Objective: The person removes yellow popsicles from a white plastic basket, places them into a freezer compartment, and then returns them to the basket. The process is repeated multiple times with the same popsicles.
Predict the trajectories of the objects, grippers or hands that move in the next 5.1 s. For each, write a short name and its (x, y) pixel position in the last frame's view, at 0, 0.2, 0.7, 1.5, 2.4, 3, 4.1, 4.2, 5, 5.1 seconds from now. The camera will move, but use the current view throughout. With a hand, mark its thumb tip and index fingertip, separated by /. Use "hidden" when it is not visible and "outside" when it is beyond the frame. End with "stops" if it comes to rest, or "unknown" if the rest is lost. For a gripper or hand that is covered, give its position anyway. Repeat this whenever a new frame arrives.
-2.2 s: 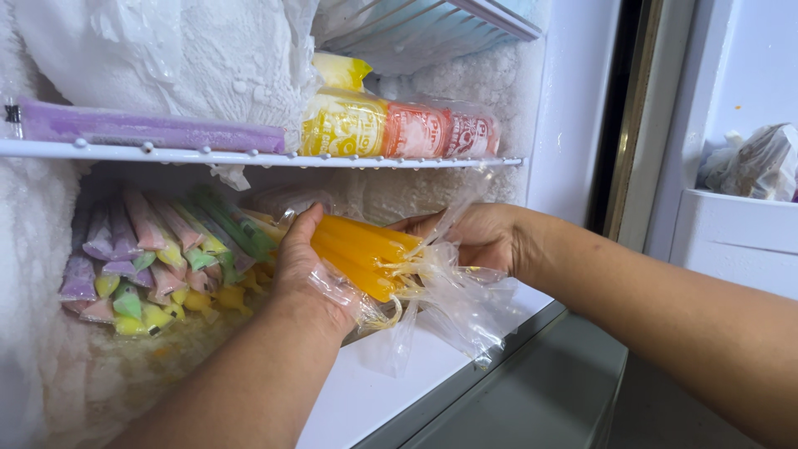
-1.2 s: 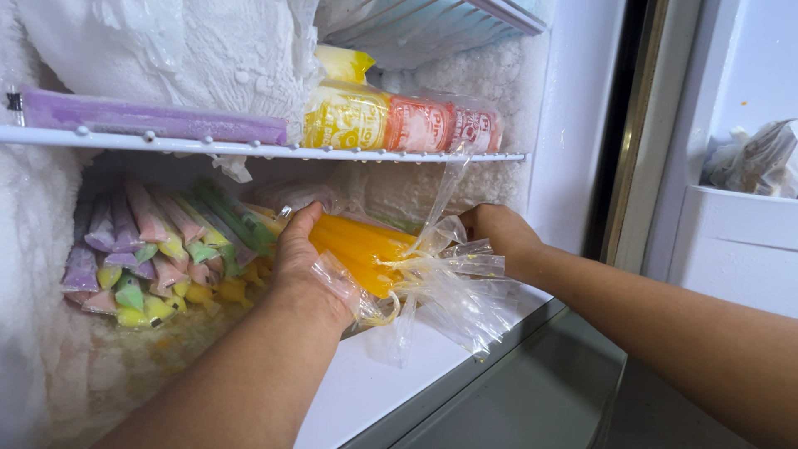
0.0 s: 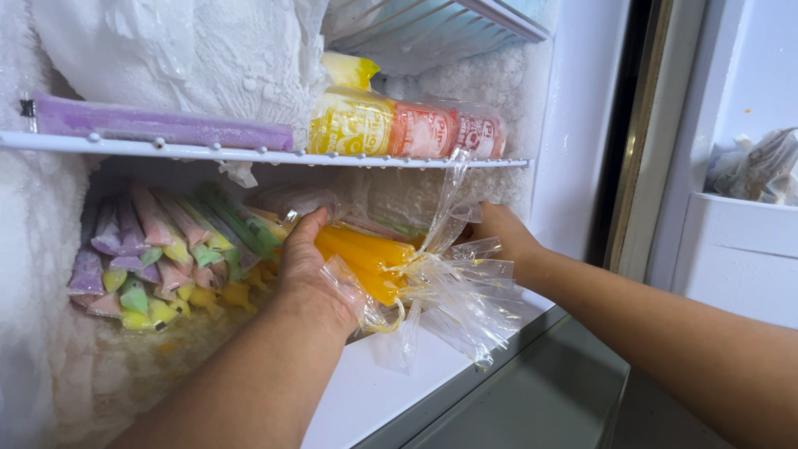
bunch of yellow popsicles: (363, 259) (363, 260) (364, 261) (363, 260) (294, 276) (296, 294) (286, 298) stops
yellow popsicle: hidden hidden (382, 242) (427, 234) hidden hidden hidden hidden hidden hidden
yellow popsicle: hidden hidden hidden hidden (318, 258) (358, 247) hidden hidden hidden hidden
yellow popsicle: hidden hidden hidden hidden hidden hidden (317, 278) (316, 279) (416, 247) (413, 254)
left hand: (323, 209)/(356, 210) (323, 208)/(355, 209) (324, 207)/(353, 210) (322, 208)/(347, 215) (236, 225)/(280, 224) (237, 236)/(283, 237) (229, 241)/(279, 244) stops
right hand: (456, 254)/(456, 240) (456, 256)/(459, 240) (420, 239)/(402, 231) (446, 258)/(448, 228) (360, 248)/(357, 262) (398, 240)/(377, 239) (357, 277)/(344, 273) (356, 278)/(341, 275) (429, 250)/(428, 237) (435, 256)/(434, 243)

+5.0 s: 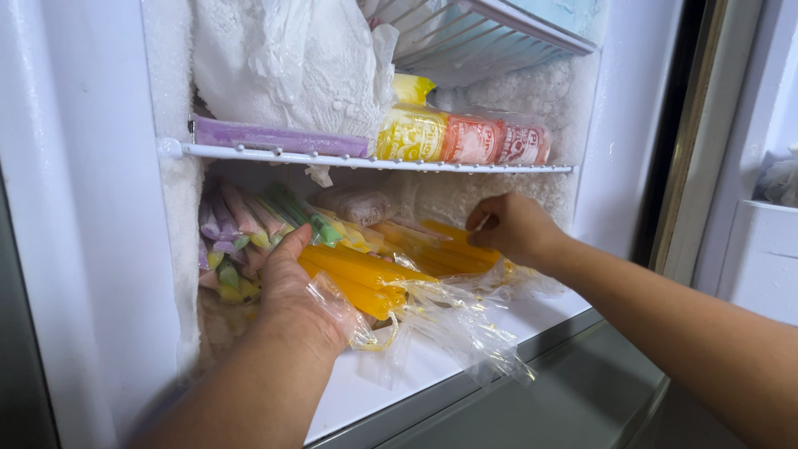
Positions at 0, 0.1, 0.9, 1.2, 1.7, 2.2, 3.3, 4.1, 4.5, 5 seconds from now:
yellow popsicle: hidden hidden (379, 260) (376, 263) (440, 260) hidden hidden hidden hidden hidden
yellow popsicle: hidden hidden hidden hidden hidden hidden hidden (375, 265) (439, 250) (423, 257)
left hand: (308, 226)/(346, 229) (310, 227)/(347, 230) (314, 229)/(349, 230) (311, 229)/(348, 236) (311, 227)/(342, 230) (307, 229)/(344, 232) (314, 228)/(345, 243) (316, 225)/(349, 234) (315, 225)/(332, 238) (315, 226)/(342, 244)
right hand: (474, 243)/(473, 231) (479, 249)/(478, 237) (407, 253)/(401, 259) (397, 263)/(387, 256) (459, 264)/(454, 251) (407, 249)/(401, 249) (451, 263)/(447, 248) (385, 259)/(374, 254) (441, 251)/(439, 237) (436, 278)/(438, 269)

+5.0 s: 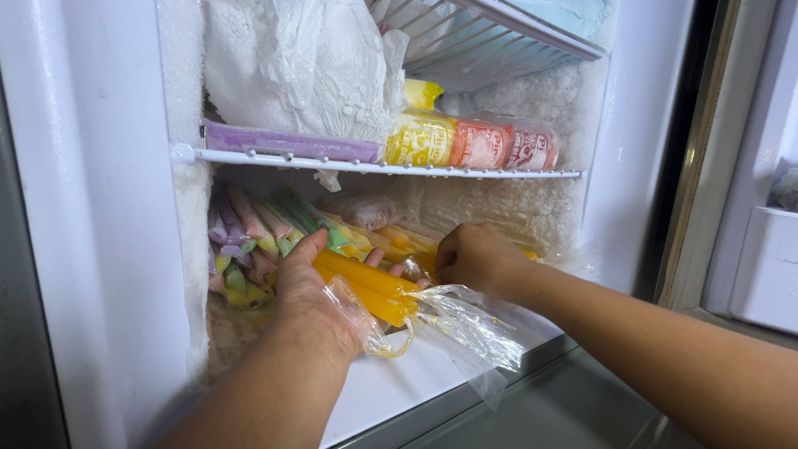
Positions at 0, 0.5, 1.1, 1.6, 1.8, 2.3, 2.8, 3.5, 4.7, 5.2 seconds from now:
yellow popsicle: hidden hidden (386, 268) (438, 258) (434, 262) hidden hidden hidden hidden hidden
yellow popsicle: hidden hidden hidden hidden hidden hidden (383, 276) (438, 266) (422, 267) hidden
right hand: (443, 283)/(445, 273) (395, 253)/(393, 262) (394, 266)/(383, 256) (453, 270)/(450, 251) (450, 281)/(455, 271) (419, 247)/(417, 250) (396, 284)/(379, 271) (454, 274)/(452, 266) (427, 293)/(435, 284) (384, 279)/(375, 271)

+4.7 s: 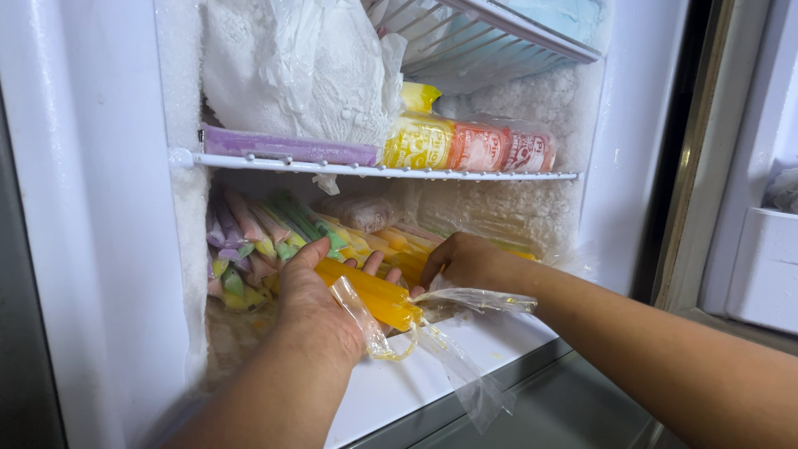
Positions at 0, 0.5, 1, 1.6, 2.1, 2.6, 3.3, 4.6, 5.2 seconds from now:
yellow popsicle: hidden (373, 282) (410, 256) (421, 266) (415, 267) hidden hidden hidden hidden
yellow popsicle: hidden hidden hidden hidden hidden (381, 286) (412, 268) hidden hidden
left hand: (326, 241)/(345, 259) (331, 241)/(361, 250) (326, 250)/(366, 260) (325, 251)/(359, 260) (324, 250)/(352, 259) (323, 254)/(367, 257) (322, 246)/(358, 259) stops
right hand: (423, 297)/(431, 288) (380, 283)/(371, 274) (418, 253)/(411, 241) (443, 289)/(442, 271) (422, 265)/(417, 263) (385, 290)/(369, 282) (423, 280)/(424, 274) (427, 258)/(423, 247) (436, 274)/(433, 268)

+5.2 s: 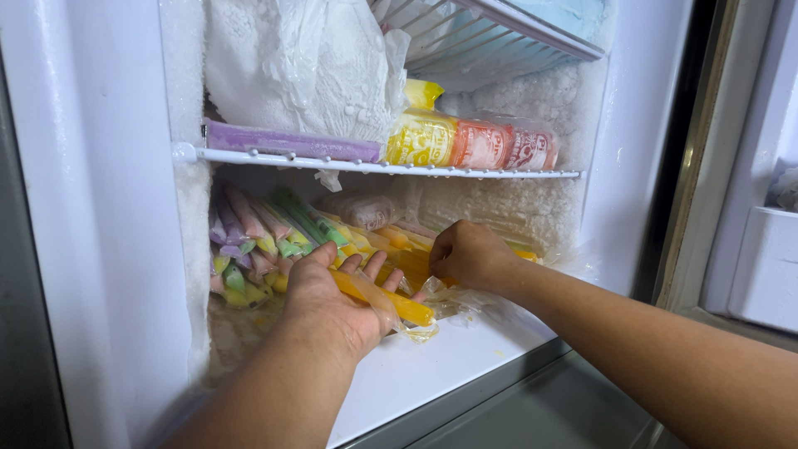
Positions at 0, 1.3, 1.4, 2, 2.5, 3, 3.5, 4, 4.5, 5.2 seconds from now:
left hand: (331, 250)/(362, 255) (328, 234)/(363, 248) (327, 234)/(363, 248) (325, 237)/(363, 245) stops
right hand: (438, 272)/(435, 266) (422, 272)/(429, 260) (428, 260)/(428, 258) (476, 283)/(464, 296) (476, 281)/(460, 289) (493, 292)/(485, 281) (539, 263)/(527, 275) (543, 251)/(532, 261) (547, 272)/(519, 280) (534, 273)/(516, 270)

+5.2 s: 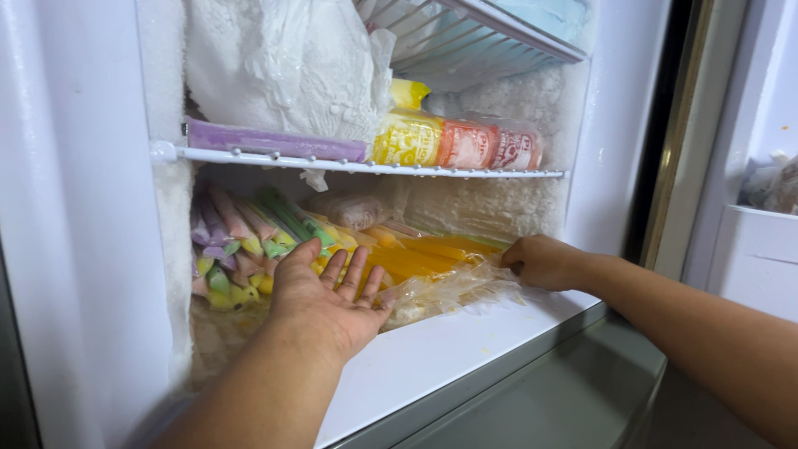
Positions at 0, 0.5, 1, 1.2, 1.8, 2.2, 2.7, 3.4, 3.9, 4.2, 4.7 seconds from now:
left hand: (316, 243)/(347, 249) (321, 246)/(351, 252) (318, 248)/(349, 252) (318, 246)/(348, 252) (330, 231)/(363, 236) (423, 203)/(457, 211) (567, 237)/(602, 250) (787, 388)/outside outside outside outside
right hand: (521, 272)/(503, 270) (502, 280)/(482, 283) (485, 289)/(469, 286) (483, 284)/(462, 282) (500, 269)/(485, 270) (525, 257)/(511, 253) (647, 290)/(628, 286) outside outside outside outside

